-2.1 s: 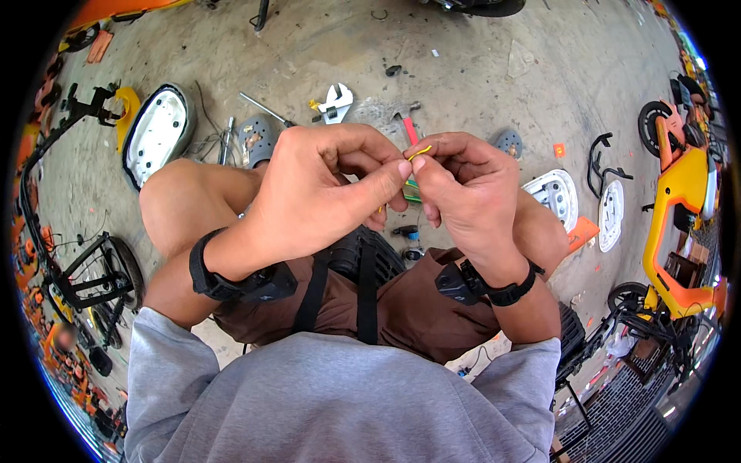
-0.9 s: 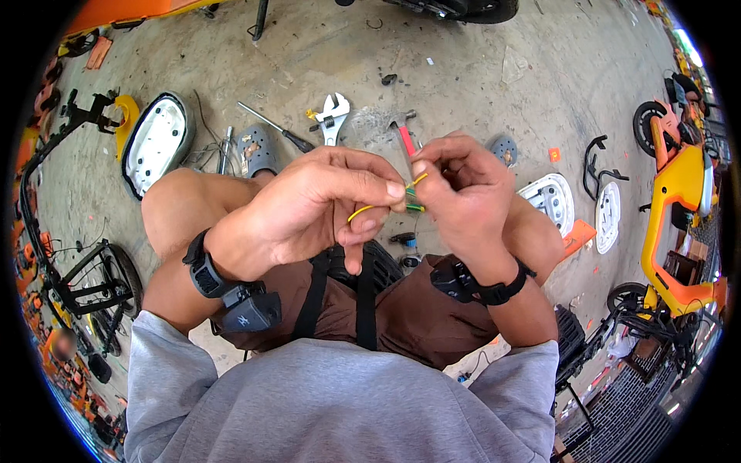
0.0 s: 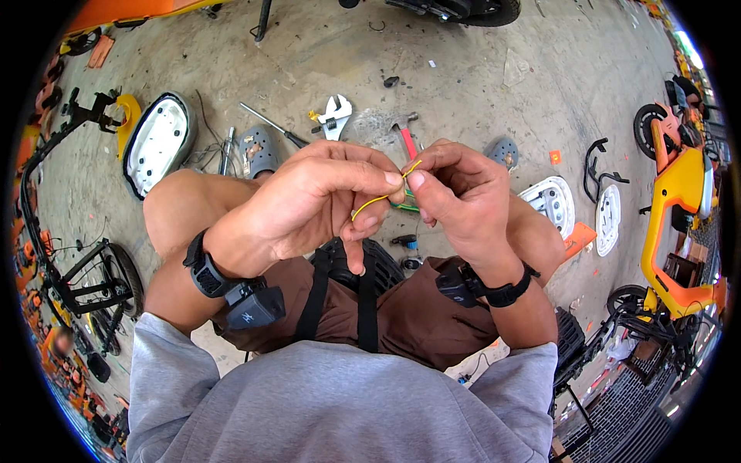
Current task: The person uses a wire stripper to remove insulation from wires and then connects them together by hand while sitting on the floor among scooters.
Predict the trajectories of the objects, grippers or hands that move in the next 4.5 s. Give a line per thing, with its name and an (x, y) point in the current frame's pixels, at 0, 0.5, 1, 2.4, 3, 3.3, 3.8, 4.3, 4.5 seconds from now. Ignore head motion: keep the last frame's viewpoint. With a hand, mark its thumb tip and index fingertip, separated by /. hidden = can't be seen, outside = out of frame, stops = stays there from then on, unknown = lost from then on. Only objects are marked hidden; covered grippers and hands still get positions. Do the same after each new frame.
thin yellow wire: (391, 191) (381, 180) (390, 182) (405, 166) (404, 178) (402, 179) (401, 190) stops
left hand: (392, 170)/(403, 193) (385, 164)/(386, 191) (390, 159)/(391, 193) (389, 178)/(393, 168) (394, 184)/(393, 193) (394, 180)/(391, 201) (390, 186)/(388, 207) stops
right hand: (410, 180)/(409, 168) (419, 174)/(421, 164) (411, 170)/(401, 161) (409, 177)/(405, 163) (407, 188)/(404, 177) (409, 192)/(408, 178) (412, 198)/(401, 180) (410, 198)/(403, 183) (412, 201)/(406, 187)

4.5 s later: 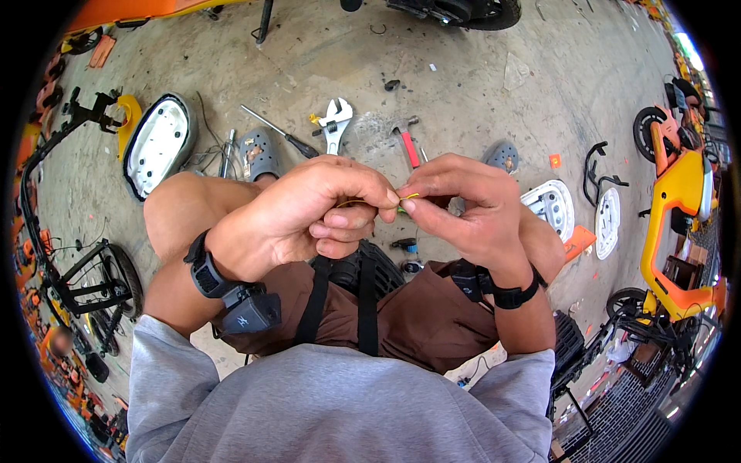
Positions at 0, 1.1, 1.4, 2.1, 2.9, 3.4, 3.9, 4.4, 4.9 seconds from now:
thin yellow wire: (401, 199) (370, 206) (406, 179) (409, 173) (397, 157) (405, 178) (413, 176) (414, 178) (415, 173)
left hand: (391, 192)/(385, 214) (390, 194)/(382, 215) (398, 185)/(401, 190) (386, 163)/(397, 149) (397, 188)/(400, 179) (391, 191)/(395, 183) (396, 204)/(400, 197) (384, 177)/(407, 142) (388, 185)/(400, 168)
right hand: (413, 206)/(408, 192) (410, 204)/(405, 187) (426, 188)/(416, 173) (420, 187)/(427, 174) (418, 188)/(432, 180) (410, 197)/(413, 190) (416, 208)/(407, 230) (437, 198)/(436, 235) (423, 191)/(422, 185)

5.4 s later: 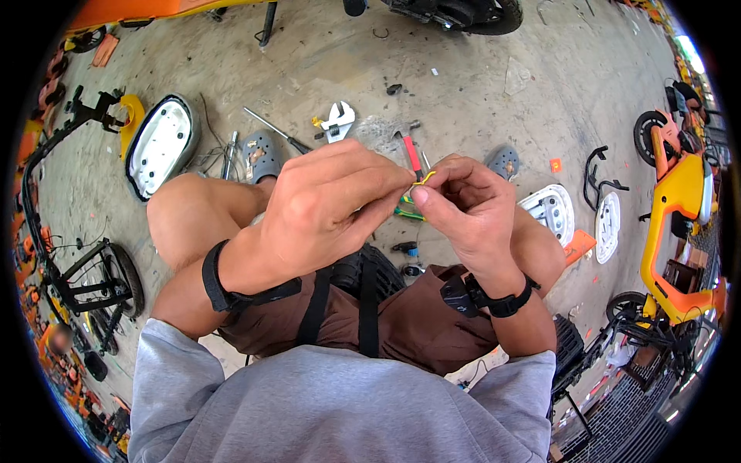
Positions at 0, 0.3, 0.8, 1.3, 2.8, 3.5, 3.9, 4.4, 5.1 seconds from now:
thin yellow wire: (421, 182) (419, 184) (418, 192) (402, 187) (395, 193) (394, 178) (423, 193) (388, 197) (378, 207)
left hand: (393, 188)/(409, 177) (390, 192)/(409, 180) (395, 197)/(410, 185) (394, 197)/(397, 185) (374, 176)/(333, 193) (365, 158)/(335, 190) (386, 186)/(411, 164) (398, 205)/(402, 198) (400, 212)/(403, 212)
right hand: (415, 193)/(422, 181) (417, 194)/(424, 184) (422, 195)/(421, 174) (417, 206)/(421, 191) (412, 215)/(405, 212) (420, 199)/(398, 183) (437, 203)/(440, 171) (423, 210)/(429, 184) (412, 202)/(414, 191)

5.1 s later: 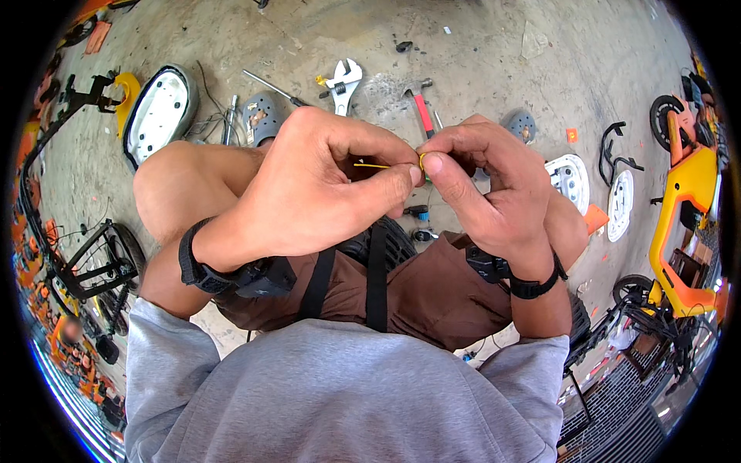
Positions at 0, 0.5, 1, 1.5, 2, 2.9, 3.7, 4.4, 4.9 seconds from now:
thin yellow wire: (388, 167) (390, 163) (389, 185) (343, 61) (204, 46) (239, 33) (140, 70) (124, 58) hidden
left hand: (415, 172)/(418, 173) (421, 169)/(423, 174) (408, 193)/(408, 195) (337, 76)/(358, 78) (200, 53)/(238, 48) (234, 40)/(271, 31) (123, 40)/(161, 11) (107, 77)/(137, 57) (229, 29)/(242, 30)
right hand: (429, 161)/(431, 148) (434, 172)/(441, 157) (427, 193)/(430, 179) (493, 111)/(483, 129) (453, 161)/(449, 163) (436, 196)/(439, 197) (417, 176)/(421, 184) (384, 188)/(392, 192) (378, 12)/(378, 14)

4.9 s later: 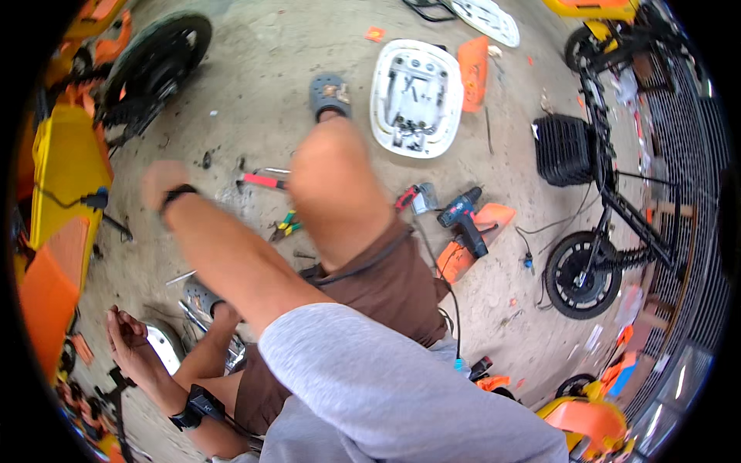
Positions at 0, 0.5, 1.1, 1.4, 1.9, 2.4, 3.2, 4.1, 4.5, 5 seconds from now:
left hand: (109, 317)/(114, 307) (169, 255)/(176, 258) (201, 255)/(204, 261) (204, 257)/(208, 265) (210, 259)/(212, 266) (211, 263)/(212, 270) (253, 300)/(250, 297) (292, 218)/(291, 202) (318, 133)/(316, 122) (312, 104)/(302, 91)
right hand: (153, 188)/(157, 185) (406, 134)/(403, 138) (409, 133)/(411, 133) (417, 136)/(419, 135) (401, 131)/(405, 122) (408, 167)/(411, 160) (388, 153)/(383, 153) (390, 110)/(379, 110) (305, 144)/(304, 136) (223, 182)/(230, 169)

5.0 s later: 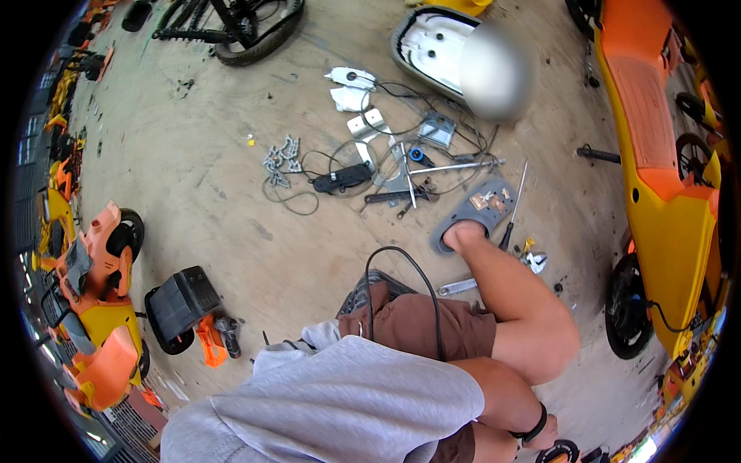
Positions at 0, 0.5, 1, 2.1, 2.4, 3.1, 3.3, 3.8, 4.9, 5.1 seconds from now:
thin yellow wire: hidden hidden hidden (550, 441) (551, 435) (549, 428) (549, 428) (551, 432) (549, 422) (548, 423)
left hand: (526, 446)/(534, 439) (525, 441)/(530, 439) (538, 457)/(542, 454) (548, 440)/(550, 440) (549, 430)/(555, 435) (542, 426)/(549, 429) (543, 428)/(549, 431) (548, 428)/(555, 432) (547, 427)/(554, 427) (547, 429)/(552, 426)
right hand: (546, 409)/(547, 399) (555, 395)/(556, 382) (548, 423)/(553, 408) (541, 442)/(556, 439) (544, 436)/(552, 429) (545, 427)/(547, 426) (545, 426)/(549, 426) (544, 432)/(556, 428) (541, 427)/(549, 427) (540, 428)/(549, 428)

